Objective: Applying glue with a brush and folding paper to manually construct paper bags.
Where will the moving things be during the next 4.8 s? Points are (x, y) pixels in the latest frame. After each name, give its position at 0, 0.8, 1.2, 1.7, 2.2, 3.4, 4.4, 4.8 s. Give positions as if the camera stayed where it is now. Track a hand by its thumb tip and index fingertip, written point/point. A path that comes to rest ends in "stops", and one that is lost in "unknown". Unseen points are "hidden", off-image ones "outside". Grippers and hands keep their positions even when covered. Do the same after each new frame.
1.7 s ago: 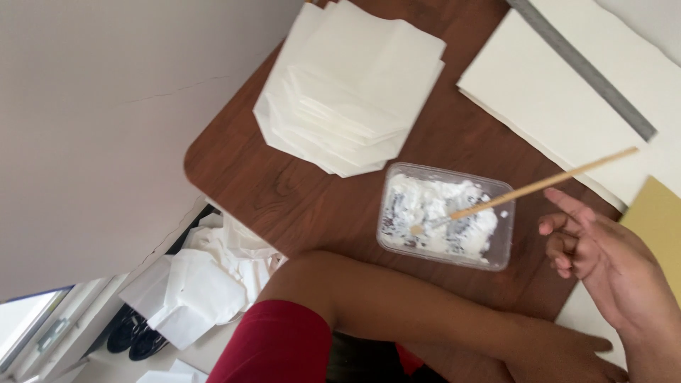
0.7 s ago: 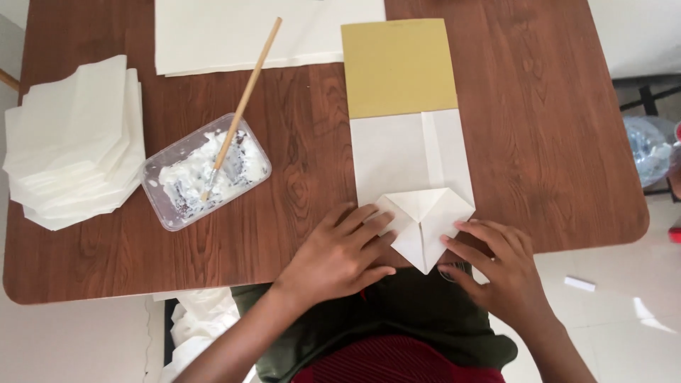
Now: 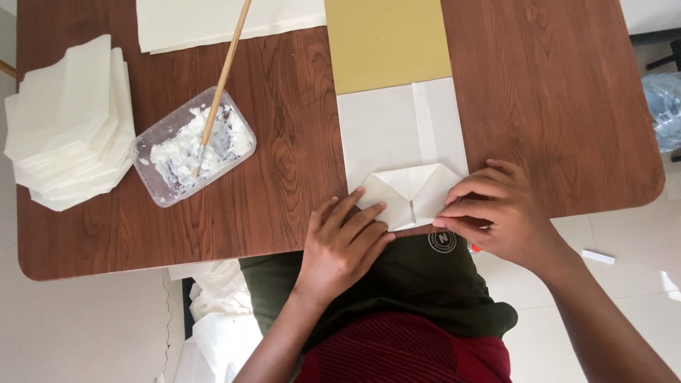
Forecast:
yellow cardboard template: (394, 77) (396, 73) (395, 67) (397, 59) (397, 57) stops
left hand: (393, 234)/(385, 227) (390, 226)/(383, 227) (389, 221)/(378, 219) (383, 226)/(378, 221) (389, 221)/(378, 221) (392, 213)/(382, 215) (394, 201)/(379, 210) (393, 196)/(377, 208)
right hand: (444, 214)/(448, 217) (432, 219)/(436, 220) (430, 216)/(435, 213) (439, 228)/(440, 215) (440, 223)/(444, 217) (440, 215)/(445, 214) (426, 195)/(436, 199) (423, 194)/(435, 198)

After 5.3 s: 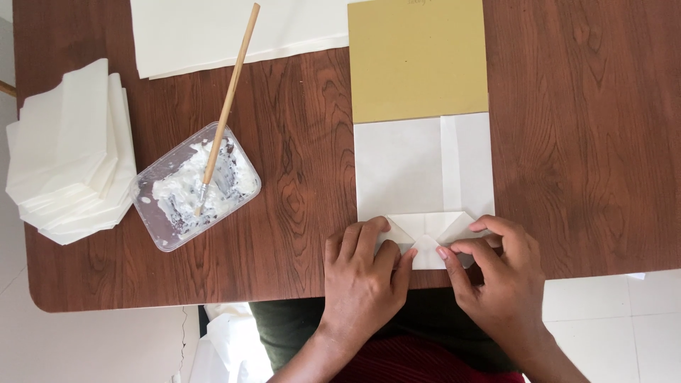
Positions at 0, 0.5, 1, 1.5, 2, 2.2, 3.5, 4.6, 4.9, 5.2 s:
white paper bag: (425, 191) (424, 192) (425, 191) (426, 189) (423, 189) (424, 189) (421, 190) (419, 194) (423, 206) (426, 209)
yellow cardboard template: (420, 111) (421, 112) (422, 110) (423, 107) (422, 108) (422, 108) (418, 109) (415, 113) (417, 123) (420, 126)
left hand: (412, 248)/(390, 260) (420, 240)/(388, 260) (420, 234)/(387, 237) (418, 232)/(390, 215) (421, 234)/(388, 216) (420, 235)/(389, 216) (430, 231)/(388, 210) (396, 261)/(394, 228) (394, 292)/(395, 273) (401, 298)/(393, 283)
right hand: (443, 245)/(454, 253) (441, 247)/(455, 253) (439, 250)/(454, 254) (431, 247)/(463, 225) (435, 242)/(467, 215) (437, 243)/(467, 215) (422, 260)/(456, 213) (427, 239)/(440, 230) (440, 268)/(445, 279) (440, 295)/(442, 286)

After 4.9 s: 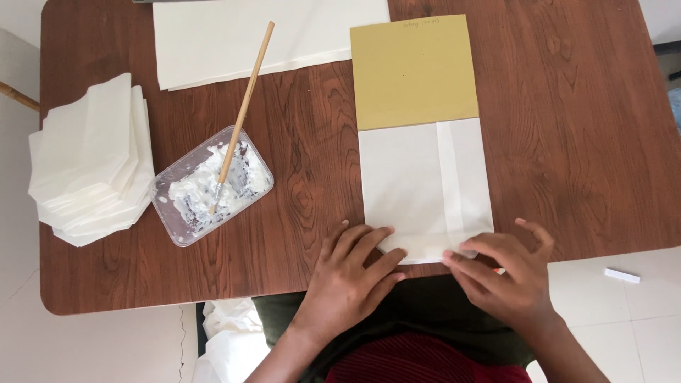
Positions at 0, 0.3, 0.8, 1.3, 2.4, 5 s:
white paper bag: (426, 191) (424, 190) (419, 217) (456, 237) (549, 229) (91, 149)
yellow cardboard template: (417, 117) (419, 119) (405, 153) (436, 152) (198, 70) (405, 126)
left hand: (402, 271)/(402, 253) (408, 280)/(401, 265) (390, 308)/(403, 306) (324, 239)/(291, 180) (122, 116)/(139, 138) (81, 139)/(66, 145)
right hand: (443, 249)/(449, 257) (445, 276)/(446, 265) (438, 293)/(441, 329) (469, 353)/(461, 372) (531, 366)/(551, 321) (491, 155)/(507, 120)

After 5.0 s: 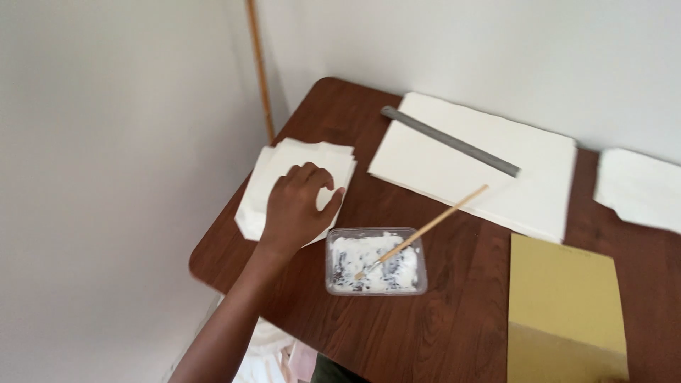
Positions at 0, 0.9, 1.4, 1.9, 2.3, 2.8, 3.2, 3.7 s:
steel ruler: (450, 140) (450, 140) (432, 146) (436, 146) (441, 147) (443, 146) (446, 146) (451, 145)
left hand: (338, 192)/(329, 192) (402, 176)/(379, 173) (432, 173)/(398, 161) (457, 160)/(417, 127) (415, 138)/(404, 137) (465, 160)/(425, 122) (464, 136)/(413, 105) (421, 137)/(402, 110)
right hand: (598, 379)/(625, 357) (497, 177)/(505, 161) (501, 178)/(501, 171) (498, 178)/(501, 167) (501, 179)/(503, 170) (502, 181)/(505, 172) (501, 181)/(505, 173) (507, 177)/(508, 172)

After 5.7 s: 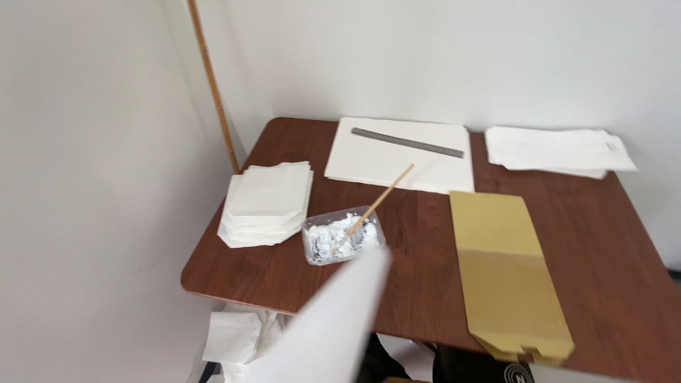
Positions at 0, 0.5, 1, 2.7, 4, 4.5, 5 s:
yellow cardboard template: (504, 268) (504, 268) (504, 268) (528, 247) (502, 240) (474, 224) (494, 178)
white paper sheets: hidden hidden (450, 302) (657, 368) (574, 290) (577, 281) (581, 269)

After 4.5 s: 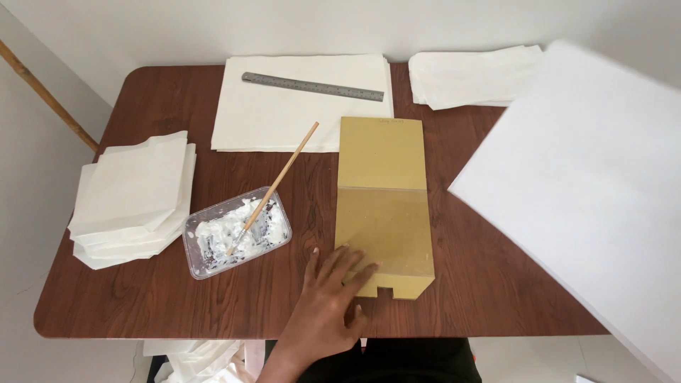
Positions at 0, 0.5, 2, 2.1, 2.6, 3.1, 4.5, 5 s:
yellow cardboard template: (383, 205) (385, 150) (385, 150) (385, 150) (385, 150) (385, 150) (385, 150) (396, 218)
white paper sheets: (502, 240) (504, 238) (443, 216) (441, 220) (429, 217) (440, 234) (500, 252) hidden
left hand: (358, 305)/(375, 263) (372, 216)/(357, 193) (322, 248)/(321, 246) (325, 247)/(326, 245) (313, 245)/(308, 232) (305, 262)/(298, 262) (387, 223)/(359, 248) (393, 342)/(388, 291)

